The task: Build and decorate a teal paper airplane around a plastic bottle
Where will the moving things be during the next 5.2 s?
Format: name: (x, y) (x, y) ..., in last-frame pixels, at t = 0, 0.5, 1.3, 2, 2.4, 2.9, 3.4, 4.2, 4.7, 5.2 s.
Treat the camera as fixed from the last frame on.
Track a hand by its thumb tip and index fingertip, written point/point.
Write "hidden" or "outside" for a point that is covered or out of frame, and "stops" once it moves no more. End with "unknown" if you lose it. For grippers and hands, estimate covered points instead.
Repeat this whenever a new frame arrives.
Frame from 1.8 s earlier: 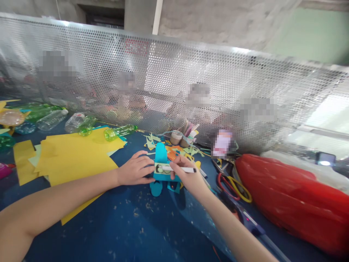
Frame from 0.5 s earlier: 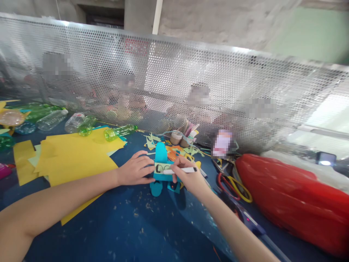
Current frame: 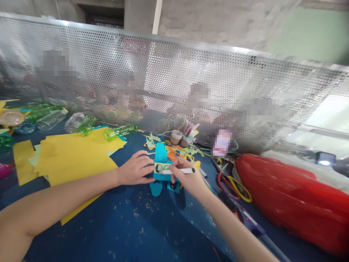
teal paper bottle airplane: (165, 171) (165, 171) (165, 171) (165, 171) (165, 171) (165, 171) (165, 171) (166, 165) stops
white marker with black end: (178, 172) (180, 168) (179, 170) (179, 170) (180, 170) (180, 170) (181, 169) (180, 179) stops

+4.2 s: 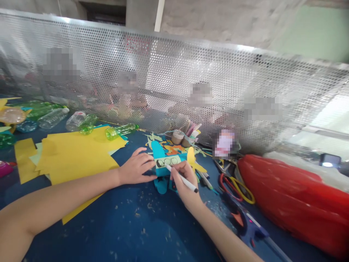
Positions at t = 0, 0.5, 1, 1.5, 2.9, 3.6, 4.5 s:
left hand: (156, 176)/(156, 165) (155, 174)/(157, 165) (155, 173)/(158, 165) (154, 172)/(158, 165) (154, 172)/(158, 165) (150, 170)/(158, 161) (149, 145)/(154, 159)
right hand: (172, 168)/(176, 173) (174, 168)/(176, 175) (174, 167)/(177, 175) (175, 166)/(178, 174) (175, 165)/(178, 174) (178, 164)/(178, 170) (181, 164)/(176, 168)

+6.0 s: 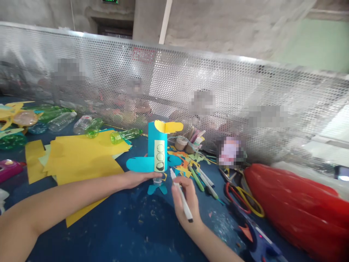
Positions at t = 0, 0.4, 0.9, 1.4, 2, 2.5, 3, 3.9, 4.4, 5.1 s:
white marker with black end: (181, 195) (175, 197) stops
right hand: (173, 184)/(173, 181) (171, 191)/(164, 189) stops

